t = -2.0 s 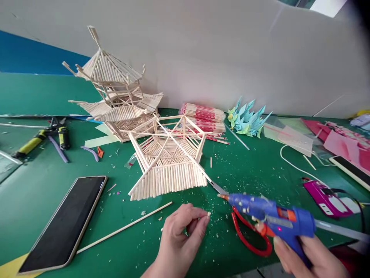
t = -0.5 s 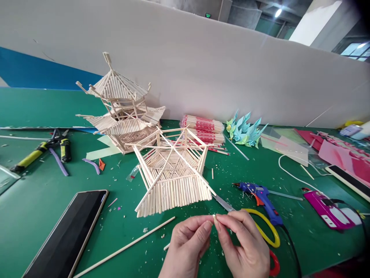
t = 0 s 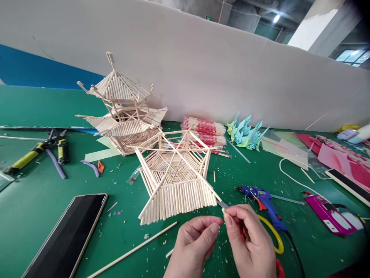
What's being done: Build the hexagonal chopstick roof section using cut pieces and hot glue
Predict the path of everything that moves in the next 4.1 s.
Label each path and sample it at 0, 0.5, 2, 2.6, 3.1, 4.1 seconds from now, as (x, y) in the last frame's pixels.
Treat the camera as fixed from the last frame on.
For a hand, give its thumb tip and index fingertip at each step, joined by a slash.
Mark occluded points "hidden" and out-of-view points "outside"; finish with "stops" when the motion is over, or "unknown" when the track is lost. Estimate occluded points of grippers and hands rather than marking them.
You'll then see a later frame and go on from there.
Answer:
tiny cut chopstick piece: (224, 211) (219, 204) stops
left hand: (221, 224)/(223, 223) (214, 207)/(215, 211) (213, 205)/(207, 224) (212, 204)/(210, 220) stops
right hand: (229, 219)/(226, 220) (224, 208)/(224, 216) (226, 205)/(225, 207) (219, 205)/(218, 208) (219, 202)/(218, 209) (218, 203)/(219, 212)

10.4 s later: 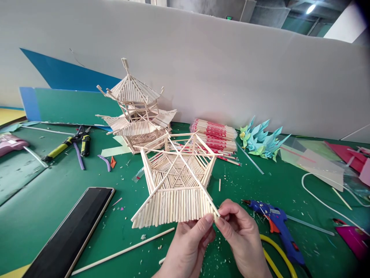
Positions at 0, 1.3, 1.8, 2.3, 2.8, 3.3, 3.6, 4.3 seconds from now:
left hand: (213, 215)/(205, 236) (207, 239)/(201, 253) outside (190, 276)/outside (204, 235)/(209, 229) (210, 218)/(213, 216) (209, 218)/(213, 217) outside
right hand: (217, 219)/(220, 220) (223, 224)/(225, 216) (228, 225)/(227, 214) (227, 224)/(226, 212) (222, 225)/(223, 209) (217, 220)/(217, 215) (216, 220)/(217, 216) (245, 255)/outside

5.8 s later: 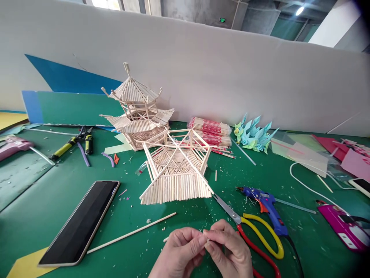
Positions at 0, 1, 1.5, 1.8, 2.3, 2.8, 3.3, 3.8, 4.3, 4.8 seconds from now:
tiny cut chopstick piece: hidden (202, 227) (205, 231) (208, 228) (209, 227) (215, 204) (214, 196) (213, 196) (211, 204) (195, 239)
left hand: (206, 237)/(206, 247) (203, 225)/(201, 233) (206, 230)/(205, 238) (209, 228)/(210, 239) (210, 228)/(208, 235) (219, 204)/(221, 212) (217, 198)/(218, 209) (217, 196)/(217, 205) (214, 204)/(215, 210) (200, 242)/(196, 247)
right hand: (209, 244)/(204, 237) (218, 224)/(225, 242) (209, 232)/(204, 231) (213, 228)/(208, 230) (212, 229)/(208, 228) (222, 212)/(216, 202) (220, 203)/(215, 198) (219, 203)/(214, 198) (230, 207)/(225, 200) (258, 233)/(252, 225)

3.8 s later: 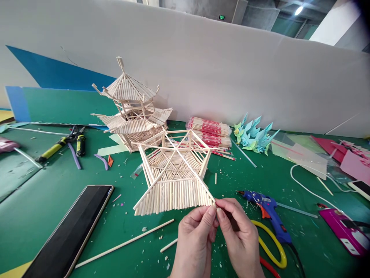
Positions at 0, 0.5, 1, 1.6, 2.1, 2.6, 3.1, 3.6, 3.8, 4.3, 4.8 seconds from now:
scissors with red and yellow handles: (242, 224) (242, 224) (243, 228) (252, 270) (243, 268) (235, 267) (232, 272) (236, 262) (235, 244) (229, 242) (229, 242)
tiny cut chopstick piece: (215, 205) (213, 214) (195, 253) (198, 249) (205, 237) (206, 242) (203, 235) hidden hidden hidden hidden
left hand: (219, 207)/(219, 216) (216, 214)/(216, 221) (201, 258)/(197, 262) (200, 253)/(200, 259) (201, 242)/(206, 245) (201, 247)/(209, 250) (201, 240)/(204, 244) (200, 231)/(201, 238) (199, 231)/(201, 237) (197, 229)/(197, 238) (195, 227)/(194, 237)
right hand: (221, 212)/(215, 207) (233, 216)/(228, 209) (260, 241)/(254, 232) outside/(255, 263) unknown

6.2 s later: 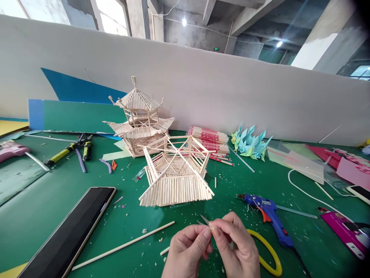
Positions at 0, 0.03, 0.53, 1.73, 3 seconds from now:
scissors with red and yellow handles: (228, 239) (228, 239) (228, 239) (251, 242) (247, 266)
tiny cut chopstick piece: (209, 226) (209, 226) (204, 232) (217, 231) (215, 229)
left hand: (212, 229)/(214, 242) (212, 229)/(214, 241) (205, 232)/(205, 240) (220, 232)/(217, 240) (217, 229)/(216, 234)
right hand: (214, 231)/(209, 230) (215, 232)/(209, 229) (236, 228)/(232, 221) (268, 257)/(264, 247) outside/(252, 249)

